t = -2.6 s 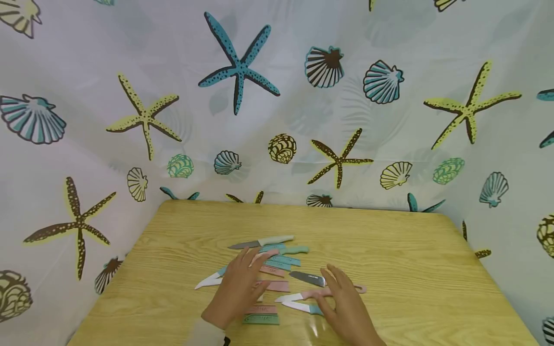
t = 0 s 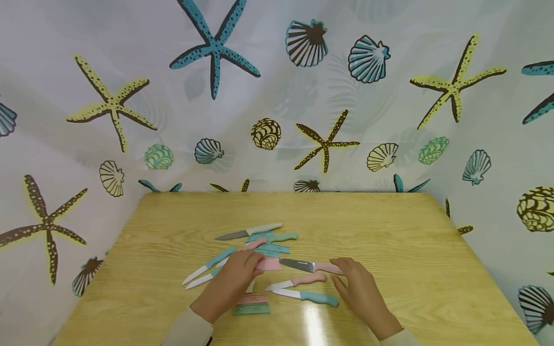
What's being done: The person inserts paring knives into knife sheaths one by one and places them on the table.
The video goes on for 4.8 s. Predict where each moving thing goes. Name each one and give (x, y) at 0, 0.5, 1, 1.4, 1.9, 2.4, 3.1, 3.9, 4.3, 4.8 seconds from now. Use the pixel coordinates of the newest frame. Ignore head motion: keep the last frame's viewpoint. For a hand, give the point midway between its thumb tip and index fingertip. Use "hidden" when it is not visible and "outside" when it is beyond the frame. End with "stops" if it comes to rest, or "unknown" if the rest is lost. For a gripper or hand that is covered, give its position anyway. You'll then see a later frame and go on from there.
pink knife with steel blade: (315, 266) (315, 265) (316, 266) (318, 265) (322, 266) (324, 263) (322, 281) (322, 286) (322, 288) (326, 288)
wide pink sheath: (265, 263) (266, 274) (267, 276) (267, 276) (266, 275) (264, 274) (263, 273) (265, 275) (265, 276) (268, 279)
right hand: (329, 267) (324, 260) (325, 262) (329, 266) (335, 265) (336, 263) (335, 281) (335, 287) stops

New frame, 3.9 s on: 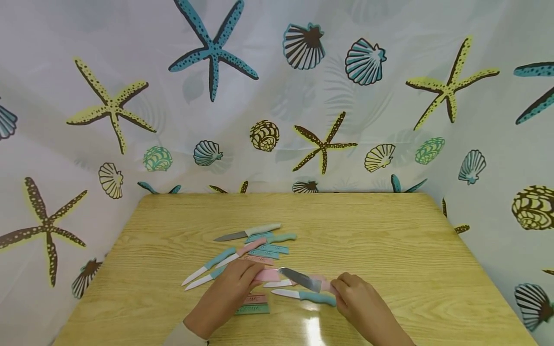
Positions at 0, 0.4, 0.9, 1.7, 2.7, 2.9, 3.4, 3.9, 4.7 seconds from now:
pink knife with steel blade: (320, 285) (321, 288) (325, 288) (326, 287) (309, 289) (307, 289) (303, 287) (302, 289) (306, 285)
wide pink sheath: (264, 275) (264, 276) (267, 279) (268, 278) (283, 285) (284, 287) (285, 287) (284, 288) (286, 279)
left hand: (269, 269) (267, 270) (270, 271) (270, 271) (283, 279) (283, 279) (285, 280) (284, 280) (274, 270)
right hand: (334, 286) (333, 288) (336, 289) (339, 288) (321, 288) (318, 287) (316, 286) (312, 288) (313, 283)

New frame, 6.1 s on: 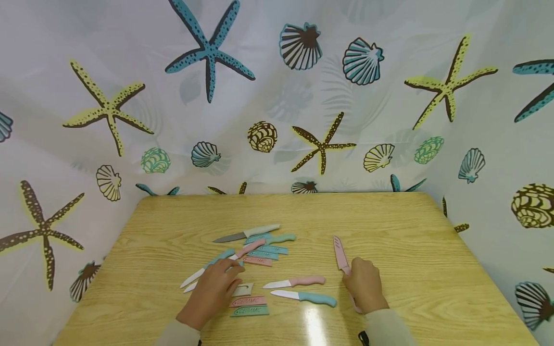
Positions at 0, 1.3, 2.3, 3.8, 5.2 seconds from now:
narrow pink sheath: (258, 260) (258, 260) (262, 264) (260, 268) (261, 282)
left hand: (247, 271) (261, 258) (263, 262) (261, 265) (262, 277)
right hand: (348, 272) (336, 276) (335, 277) (317, 278) (298, 277)

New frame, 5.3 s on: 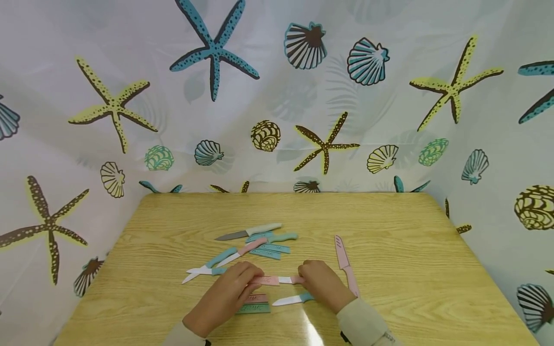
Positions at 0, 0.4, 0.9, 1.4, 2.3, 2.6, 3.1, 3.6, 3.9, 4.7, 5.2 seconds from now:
pink knife with white blade: (294, 280) (295, 280) (295, 279) (297, 273) (310, 283) (311, 286) (311, 289) (311, 289) (309, 290) (300, 291) (298, 292)
narrow pink sheath: (264, 280) (264, 281) (263, 280) (264, 277) (261, 276) (262, 276) (262, 279) (264, 280) (265, 281) (273, 286) (273, 287)
left hand: (265, 276) (265, 276) (264, 276) (264, 272) (262, 272) (262, 272) (265, 274) (266, 275) (268, 276) (275, 281) (274, 282)
right hand: (299, 276) (299, 276) (300, 274) (305, 273) (318, 285) (320, 288) (320, 290) (320, 289) (318, 288) (308, 289) (307, 290)

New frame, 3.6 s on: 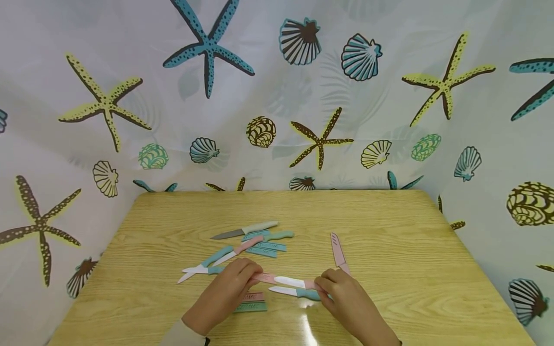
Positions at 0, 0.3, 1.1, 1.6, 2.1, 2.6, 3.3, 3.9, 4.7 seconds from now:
pink knife with white blade: (308, 284) (307, 285) (298, 286) (295, 287) (292, 288) (292, 290) (292, 287) (313, 270) (363, 265)
narrow pink sheath: (261, 277) (263, 277) (271, 282) (270, 284) (273, 286) (273, 287) (273, 286) (292, 261) (352, 244)
left hand: (263, 272) (265, 272) (273, 277) (271, 278) (275, 280) (275, 282) (275, 281) (252, 267) (234, 282)
right hand: (317, 284) (315, 283) (305, 284) (305, 285) (301, 286) (302, 289) (302, 286) (321, 273) (363, 268)

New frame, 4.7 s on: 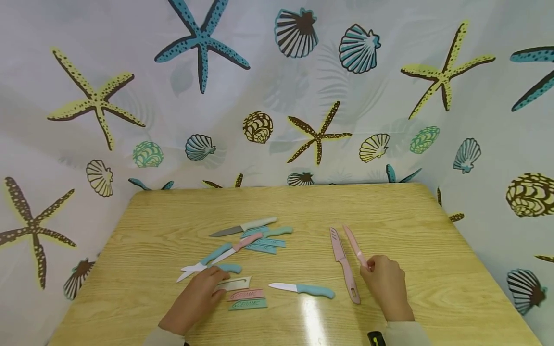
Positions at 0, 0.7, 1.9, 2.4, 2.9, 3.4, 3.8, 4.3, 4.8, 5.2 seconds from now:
cream sheath: (232, 284) (232, 284) (232, 284) (235, 283) (234, 284) (237, 279) (238, 275) (234, 267) stops
left hand: (233, 280) (236, 279) (237, 279) (235, 280) (232, 278) (238, 276) (238, 272) (234, 264) stops
right hand: (363, 263) (362, 272) (356, 261) (350, 261) (344, 261) (322, 256) (300, 246) (282, 236) (272, 228) (268, 225)

